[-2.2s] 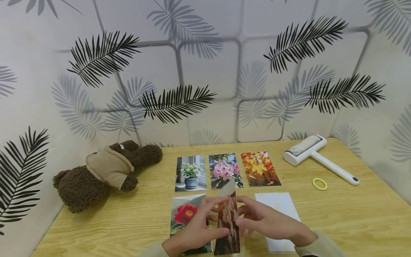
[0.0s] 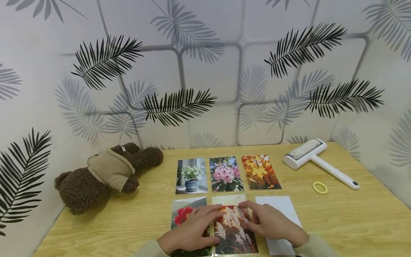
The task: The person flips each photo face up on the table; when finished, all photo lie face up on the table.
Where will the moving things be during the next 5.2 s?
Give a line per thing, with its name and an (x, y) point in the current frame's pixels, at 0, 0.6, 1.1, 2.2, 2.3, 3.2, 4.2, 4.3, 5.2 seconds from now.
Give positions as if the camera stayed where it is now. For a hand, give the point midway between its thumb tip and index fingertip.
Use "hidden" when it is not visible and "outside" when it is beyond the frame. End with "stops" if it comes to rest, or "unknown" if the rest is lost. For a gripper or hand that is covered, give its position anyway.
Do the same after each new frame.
photo of red car in desert: (280, 224) (280, 224) (280, 224) (283, 224) (283, 224) (284, 219) (284, 207) (282, 207) (281, 212)
left hand: (223, 217) (240, 216) (262, 217) (270, 226) (269, 226) (268, 222) (259, 186) (260, 184) (274, 201)
right hand: (238, 208) (268, 207) (287, 207) (288, 197) (289, 196) (279, 202) (284, 192) (282, 193) (278, 195)

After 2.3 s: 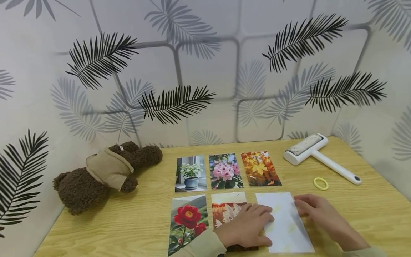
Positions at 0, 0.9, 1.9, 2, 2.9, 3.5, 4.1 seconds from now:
photo of red car in desert: (283, 221) (284, 217) (283, 204) (282, 204) (281, 210) (283, 208) (283, 215)
left hand: (270, 224) (268, 220) (259, 183) (260, 182) (274, 198) (275, 213) (270, 218)
right hand: (289, 193) (279, 199) (284, 189) (282, 190) (278, 192) (286, 197) (290, 202)

